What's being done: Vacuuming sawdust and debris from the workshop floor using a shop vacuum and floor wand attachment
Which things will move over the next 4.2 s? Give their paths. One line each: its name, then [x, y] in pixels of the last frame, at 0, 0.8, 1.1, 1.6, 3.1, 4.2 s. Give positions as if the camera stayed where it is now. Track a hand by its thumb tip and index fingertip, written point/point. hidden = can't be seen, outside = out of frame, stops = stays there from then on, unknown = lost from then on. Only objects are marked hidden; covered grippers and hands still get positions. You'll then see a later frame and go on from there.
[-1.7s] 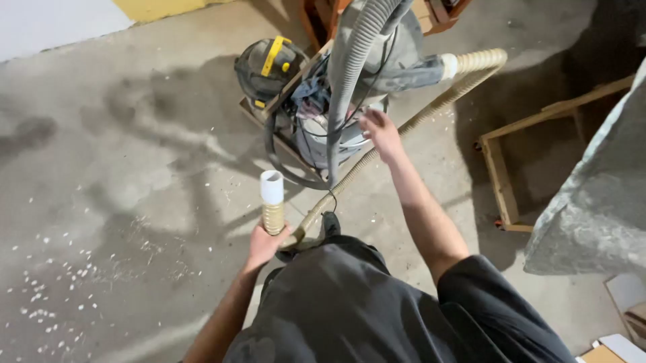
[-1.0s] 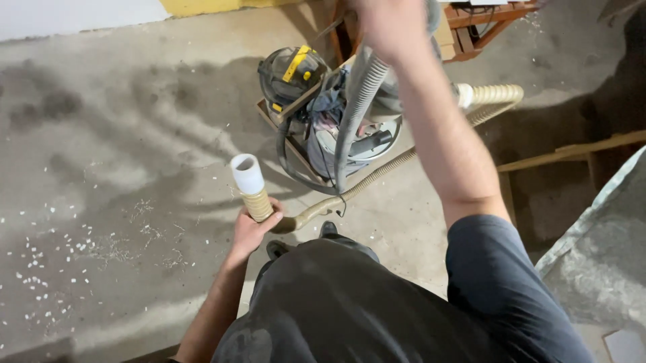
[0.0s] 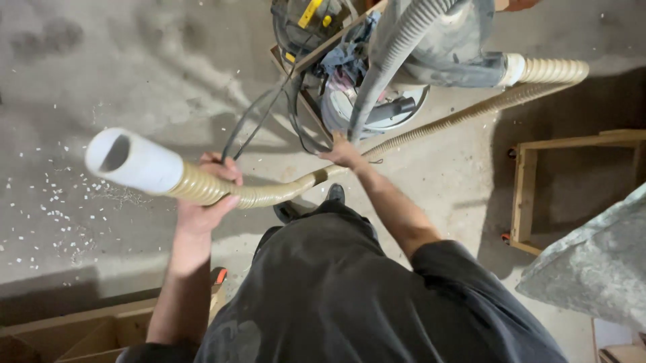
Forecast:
beige ribbed hose with white end: [313, 179] [367, 160] [326, 201] [325, 179] [161, 63] outside
black power cord: [257, 106] [254, 116] [232, 135] [247, 135] [58, 34] outside
shop vacuum with dust separator on cart: [353, 71] [353, 71] [353, 71] [353, 71] [328, 49] outside
left hand: [244, 196]/[237, 177] [269, 218]/[260, 200] [258, 190]/[248, 183] [244, 152]/[220, 149] outside outside
right hand: [316, 157]/[332, 138] [261, 138]/[269, 157] [267, 125]/[255, 133] [270, 208]/[270, 177] [282, 107]/[287, 112] outside

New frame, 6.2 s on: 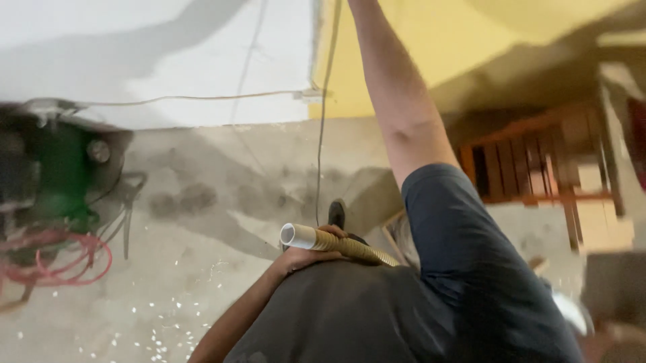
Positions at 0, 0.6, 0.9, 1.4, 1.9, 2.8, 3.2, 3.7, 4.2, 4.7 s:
beige ribbed hose with white end: [353, 248] [424, 330] [453, 340] [434, 358] [402, 325] outside outside outside hidden hidden
shop vacuum with dust separator on cart: [540, 277] [540, 277] [619, 360] [566, 325] [504, 298] [454, 275] stops
left hand: [345, 262]/[347, 238] [381, 315]/[387, 291] [382, 342]/[392, 321] outside/[381, 345] [359, 344]/[360, 324] [381, 348]/[378, 328] outside outside unknown

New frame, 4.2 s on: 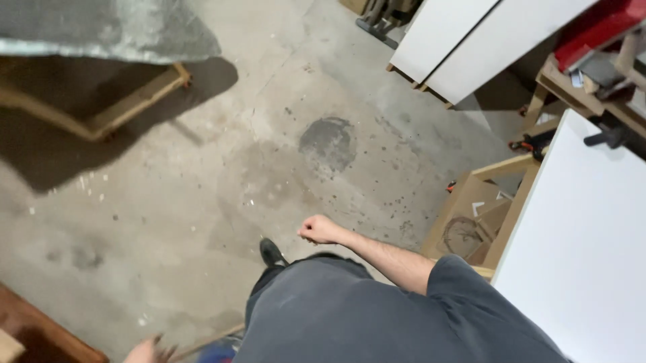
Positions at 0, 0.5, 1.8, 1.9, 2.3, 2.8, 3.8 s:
black floor wand with nozzle: [382, 22] [382, 22] [382, 22] [382, 22] outside outside outside
right hand: [298, 236]/[303, 236] [321, 80]/[295, 88] outside outside outside outside outside

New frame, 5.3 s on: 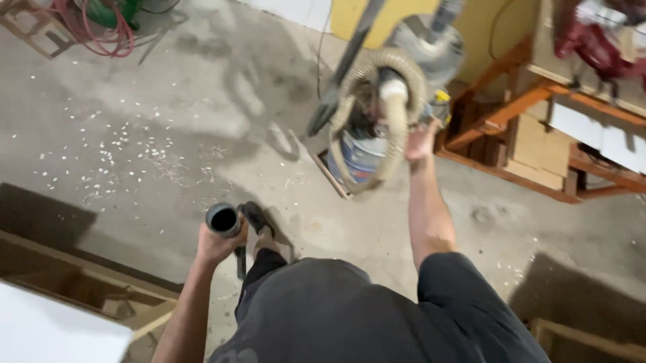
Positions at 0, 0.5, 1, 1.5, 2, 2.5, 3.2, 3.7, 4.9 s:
beige ribbed hose with white end: [389, 131] [344, 142] outside outside [275, 78] [290, 38] [299, 61] [326, 20] outside
black floor wand with nozzle: [230, 230] [191, 108] [159, 34] outside [203, 13] outside [271, 3] outside outside
left hand: [248, 225]/[239, 221] [195, 87]/[192, 83] [197, 18]/outside outside [224, 5]/outside outside [284, 3]/[294, 1] [274, 16]/[281, 10] outside
right hand: [440, 111]/[410, 111] [505, 71]/[490, 75] outside outside outside [405, 79]/[409, 92] [395, 72]/[395, 83] outside outside

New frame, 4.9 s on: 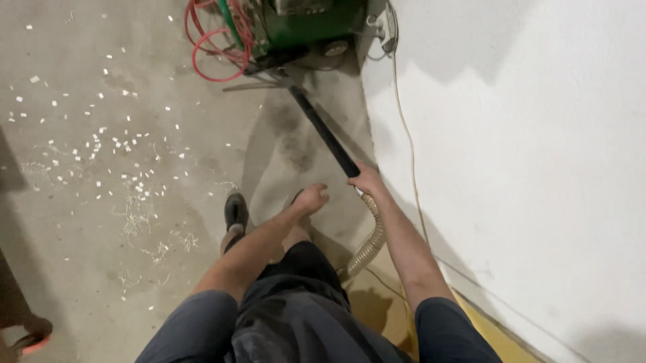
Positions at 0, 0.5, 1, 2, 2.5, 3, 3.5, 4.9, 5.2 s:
beige ribbed hose with white end: [371, 245] [393, 257] [410, 256] [399, 263] [371, 286] [382, 353] hidden outside [362, 319]
black floor wand with nozzle: [321, 126] [337, 124] [361, 119] [356, 123] [350, 152] [356, 202] [358, 249] [347, 222] [349, 174]
left hand: [328, 197]/[325, 187] [334, 192]/[331, 185] [335, 190]/[332, 184] [362, 177]/[364, 171] [363, 198]/[367, 194] [373, 260]/[373, 258] [376, 319]/[375, 320] [355, 282]/[357, 281] [354, 222]/[361, 214]
right hand: [345, 184]/[353, 164] [371, 190]/[379, 174] [400, 181]/[411, 166] [385, 189]/[397, 196] [366, 221]/[375, 231] [370, 292]/[378, 301] [377, 362]/outside [361, 320]/[367, 326] [361, 245]/[369, 250]

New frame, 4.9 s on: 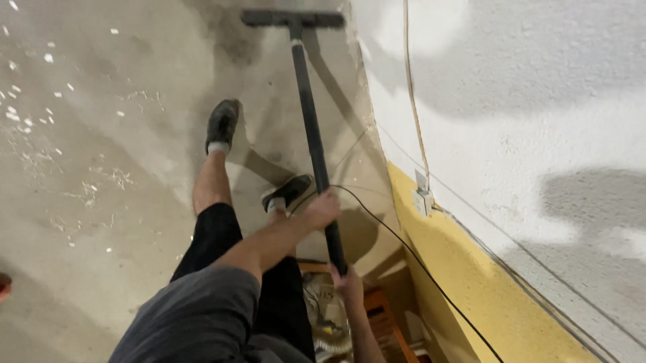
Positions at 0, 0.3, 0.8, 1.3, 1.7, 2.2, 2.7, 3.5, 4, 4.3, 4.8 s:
beige ribbed hose with white end: [333, 328] [330, 267] [325, 234] [302, 243] [284, 249] [261, 257] [209, 335] outside [169, 348] outside outside
black floor wand with nozzle: [313, 136] [306, 60] [301, 29] [322, 159] [312, 134] [272, 51] [272, 163] [261, 167] [210, 208] [166, 245] [208, 208]
left hand: [327, 216]/[331, 214] [321, 136]/[332, 123] [331, 103]/[334, 91] [337, 249]/[341, 247] [323, 220]/[324, 219] [274, 131]/[291, 124] [262, 224]/[270, 222] [225, 204]/[231, 201] [170, 249]/[172, 246] [110, 311]/[112, 306] [165, 242]/[164, 239]
right hand: [330, 266]/[340, 268] [327, 174]/[341, 178] [321, 141]/[335, 152] [334, 288]/[338, 296] [313, 267]/[327, 265] [269, 171]/[285, 180] [237, 272]/[245, 279] [180, 239]/[182, 247] [114, 289]/[115, 293] [57, 339]/[59, 346] [108, 291]/[101, 295]

